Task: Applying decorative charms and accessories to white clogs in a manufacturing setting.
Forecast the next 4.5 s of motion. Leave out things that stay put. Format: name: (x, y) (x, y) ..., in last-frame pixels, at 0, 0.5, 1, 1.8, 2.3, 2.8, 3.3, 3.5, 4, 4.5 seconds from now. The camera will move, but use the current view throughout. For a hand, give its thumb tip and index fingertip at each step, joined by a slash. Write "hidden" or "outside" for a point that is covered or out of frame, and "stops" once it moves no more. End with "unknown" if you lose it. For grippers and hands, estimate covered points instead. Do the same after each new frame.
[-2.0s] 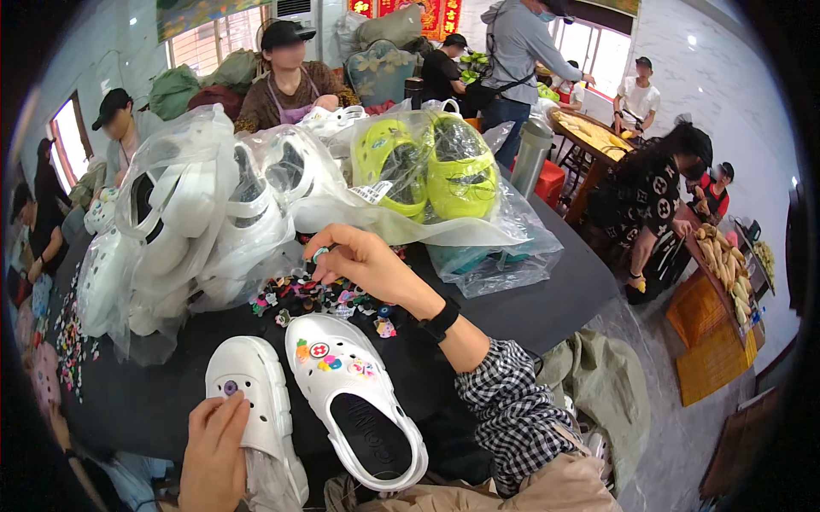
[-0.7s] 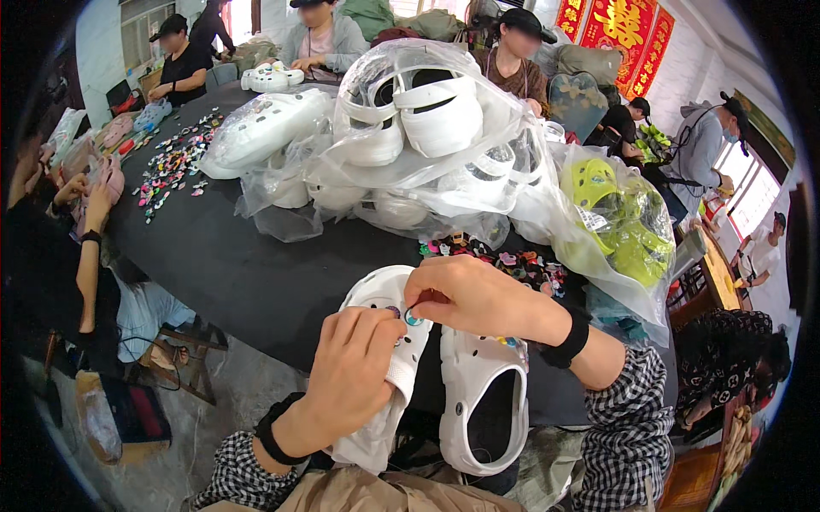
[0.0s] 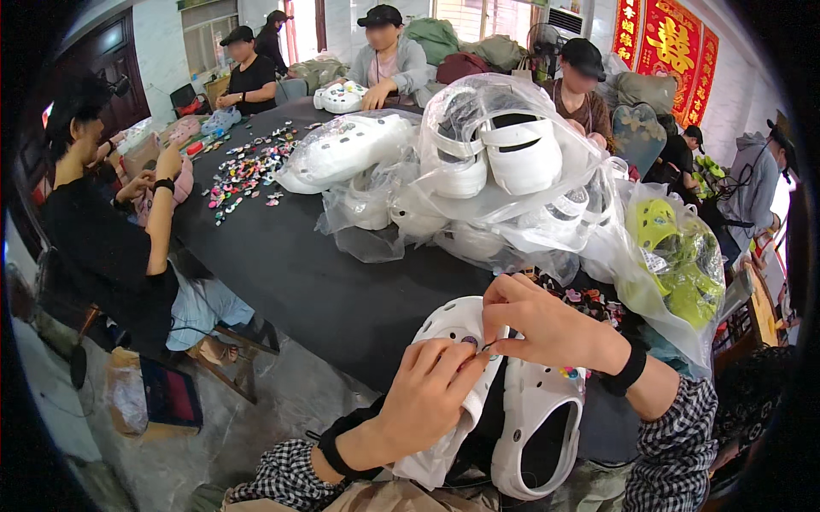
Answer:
round teal charm: (491, 351) (491, 356) (495, 364) (497, 371) (507, 362) (505, 342) stops
white clog with purple and pink charms: (446, 381) (449, 385) (449, 389) (452, 392) (464, 389) (458, 374) stops
white clog with pineapple and flower charms: (541, 412) (541, 412) (541, 412) (541, 412) (541, 412) (541, 412) (541, 412) (539, 406) (519, 400) (515, 398)
left hand: (460, 388)/(484, 356) (464, 396)/(482, 367) (473, 405)/(487, 380) (473, 410)/(487, 387) (437, 433)/(470, 411) (442, 470)/(459, 437) (425, 454)/(457, 431) (413, 453)/(449, 429) (418, 445)/(461, 419) (459, 496)/(473, 433)
right hand: (496, 352)/(498, 341) (492, 359)/(471, 298) (498, 365)/(483, 296) (496, 367)/(481, 311) (505, 360)/(484, 290) (550, 347)/(547, 293) (565, 475)/(590, 421) (519, 502)/(553, 442) (489, 496)/(514, 451) (466, 493)/(498, 448)

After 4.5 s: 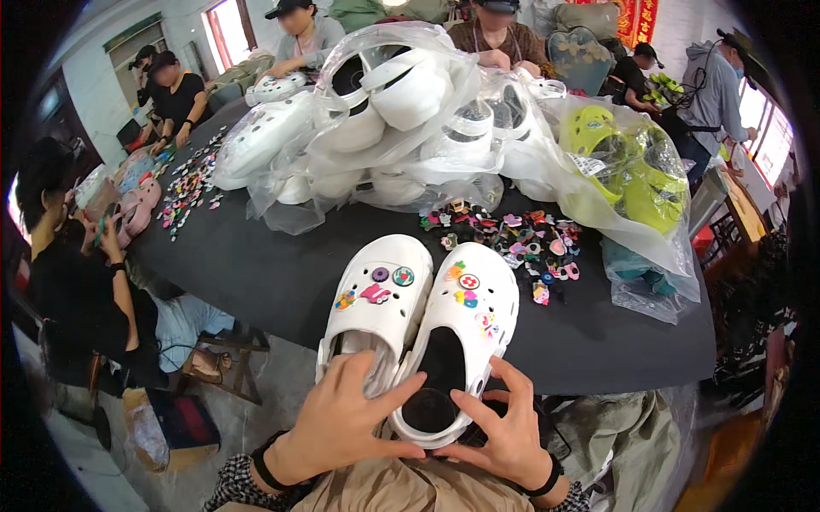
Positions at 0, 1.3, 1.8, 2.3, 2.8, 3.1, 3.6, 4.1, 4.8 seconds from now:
white clog with purple and pink charms: (373, 317) (212, 229) (183, 238) (176, 251) stops
white clog with pineapple and flower charms: (459, 339) (265, 253) (244, 250) (235, 245) (231, 243) (224, 238) (218, 237) (198, 253) (198, 253)
clear plastic slipper bag: (388, 92) (388, 92) (388, 92) (388, 92) (389, 87) (397, 88) (385, 193) (424, 291) (417, 285)
white clog with red heart charm: (346, 102) (346, 102) (346, 102) (346, 102) (345, 106) (360, 101) (345, 223) (375, 331) (412, 353)
white clog with blue dolphin charm: (407, 84) (407, 84) (407, 84) (407, 84) (412, 83) (428, 93) (409, 142) (442, 254) (455, 259)
left hand: (421, 453)/(417, 383) (200, 287)/(201, 271) (181, 275)/(185, 254) (244, 289)/(237, 248) (240, 286)/(232, 250) (235, 276)/(223, 241) (238, 275)/(228, 249) (294, 244)/(313, 238) (277, 230)/(286, 229)
right hand: (435, 448)/(452, 396) (382, 396)/(364, 352) (448, 382)/(432, 342) (442, 222)/(418, 167) (390, 131)/(363, 94) (360, 121)/(362, 116) (410, 228)/(388, 206) (482, 351)/(472, 358) (531, 367)/(529, 377)

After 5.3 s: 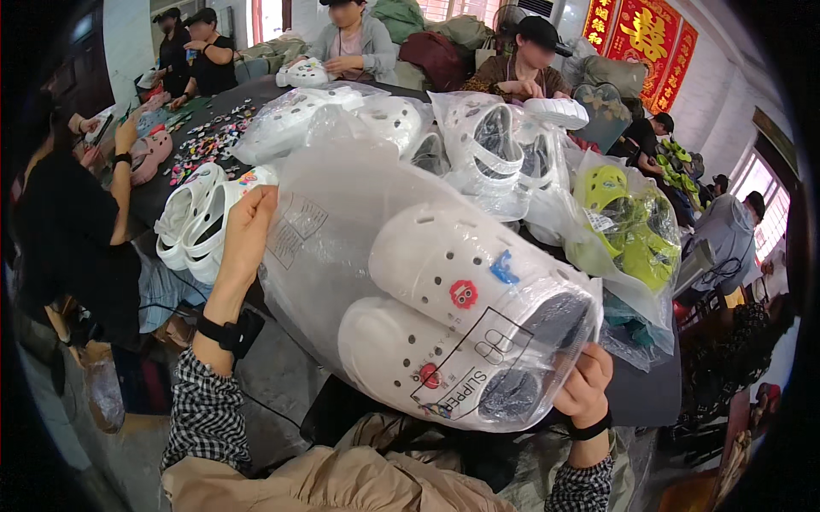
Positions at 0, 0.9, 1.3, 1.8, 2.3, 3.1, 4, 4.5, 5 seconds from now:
clear plastic slipper bag: (416, 282) (431, 312) (425, 316) (434, 309) (429, 302) (429, 302) (438, 309) (465, 294) (441, 285)
white clog with red heart charm: (429, 369) (449, 363) (448, 362) (443, 355) (443, 365) (458, 383) (506, 364) (487, 377) (488, 373)
white clog with blue dolphin charm: (477, 279) (480, 281) (473, 283) (479, 274) (484, 286) (498, 295) (456, 291) (538, 285) (545, 282)
left hand: (272, 192)/(284, 196) (413, 345)/(419, 301) (430, 361)/(425, 303) (340, 278)/(344, 236) (346, 187)/(345, 184) (261, 179)/(280, 182) (456, 190)/(455, 202) (280, 217)/(290, 190) (262, 200)/(272, 188)
right hand: (550, 373)/(550, 379) (542, 360)/(541, 351) (557, 379)/(538, 353) (515, 371)/(514, 324) (498, 362)/(491, 340) (521, 368)/(511, 349) (481, 372)/(481, 347) (543, 361)/(539, 340) (545, 360)/(548, 329)

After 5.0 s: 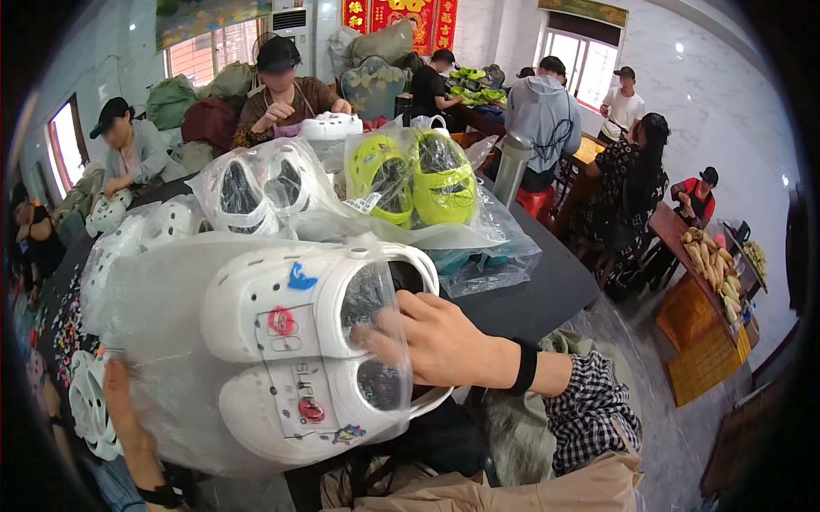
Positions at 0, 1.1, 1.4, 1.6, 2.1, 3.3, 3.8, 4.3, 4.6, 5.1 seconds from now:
clear plastic slipper bag: (263, 352) (258, 351) (268, 312) (275, 289) (305, 209) (223, 282) (216, 352) (186, 373) (189, 441) (212, 429)
white clog with red heart charm: (327, 407) (332, 390) hidden hidden hidden hidden (309, 421) (331, 432) (346, 440) (356, 432)
white clog with blue dolphin charm: (318, 303) (330, 292) hidden hidden hidden (312, 361) (317, 326) (309, 336) (309, 350) (322, 346)
left hand: (117, 366)/(120, 349) (65, 338)/(78, 315) (201, 375)/(210, 366) (287, 370)/(281, 338) (315, 338)/(304, 327) unknown
right hand: (387, 357)/(362, 334) (395, 354)/(391, 324) unknown

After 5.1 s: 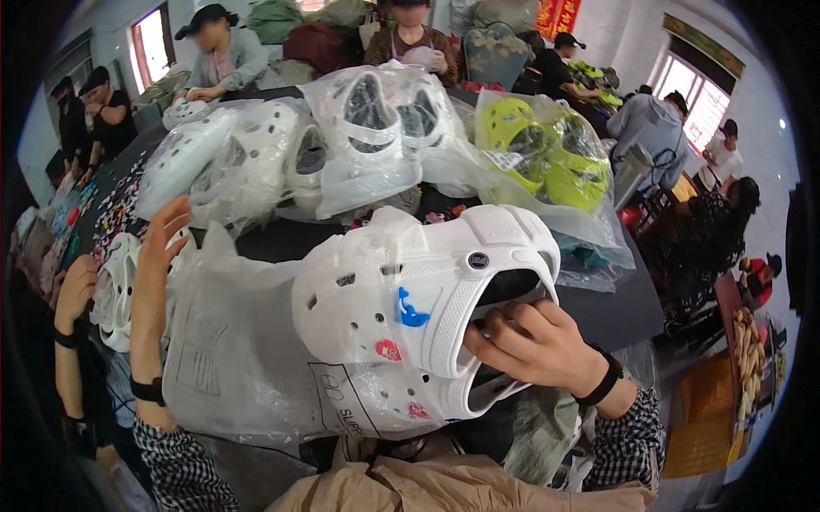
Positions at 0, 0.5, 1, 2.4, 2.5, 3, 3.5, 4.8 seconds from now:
clear plastic slipper bag: (263, 352) (282, 384) (295, 394) (206, 300) (167, 304) (59, 311) (334, 291) (310, 342)
white clog with red heart charm: (429, 394) (415, 408) (412, 414) (455, 347) (433, 348) (324, 328) hidden (332, 346)
white clog with blue dolphin charm: (425, 292) (431, 312) (416, 319) (478, 246) (466, 249) (343, 236) hidden (342, 246)
left hand: (160, 223)/(185, 206) (278, 288)/(251, 301) (377, 241)/(386, 230) (112, 334)/(102, 308) (80, 352)/(67, 329) unknown
right hand: (495, 338)/(469, 329) (505, 347)/(476, 340) (499, 351)/(463, 346) (550, 323)/(542, 292) (527, 331)/(522, 299) (391, 292)/(395, 268) (484, 238)/(490, 182) (420, 338)/(400, 331)

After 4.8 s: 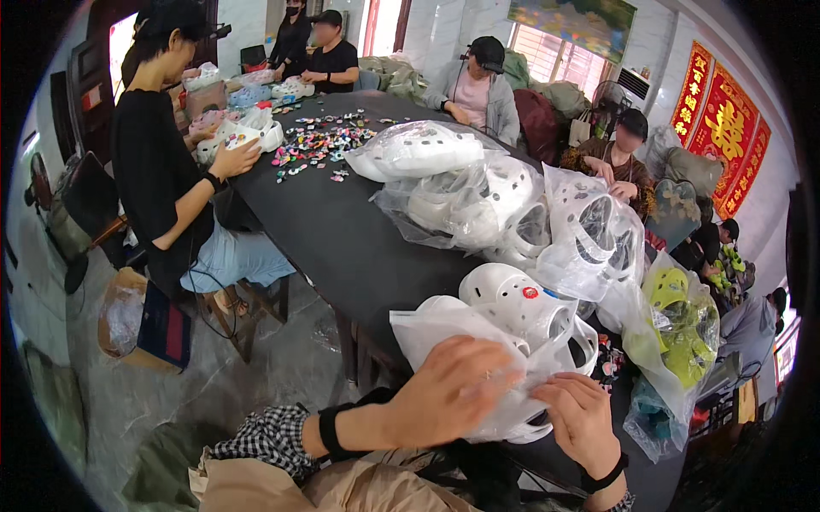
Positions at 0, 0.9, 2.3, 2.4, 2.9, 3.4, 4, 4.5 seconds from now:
clear plastic slipper bag: (474, 365) (465, 350) hidden hidden hidden hidden (507, 372) (485, 356)
white clog with red heart charm: (500, 378) (483, 371) (485, 369) (487, 366) (484, 366) (493, 363) (480, 350) (465, 353)
white clog with blue dolphin charm: (528, 311) (528, 311) (528, 311) (528, 311) (528, 311) (528, 311) (531, 320) (528, 350)
left hand: (494, 399)/(510, 372) (458, 379)/(468, 332) (477, 362)/(480, 323) (479, 360)/(481, 319) (481, 358)/(486, 321) (480, 353)/(485, 317) (464, 381)/(480, 335) (449, 355)/(455, 306)
right hand: (543, 408)/(538, 396) (526, 393)/(517, 359) (533, 401)/(523, 380) (523, 394)/(511, 374) (556, 404)/(542, 365) (534, 387)/(517, 379) (568, 384)/(577, 347) (486, 381)/(510, 366)

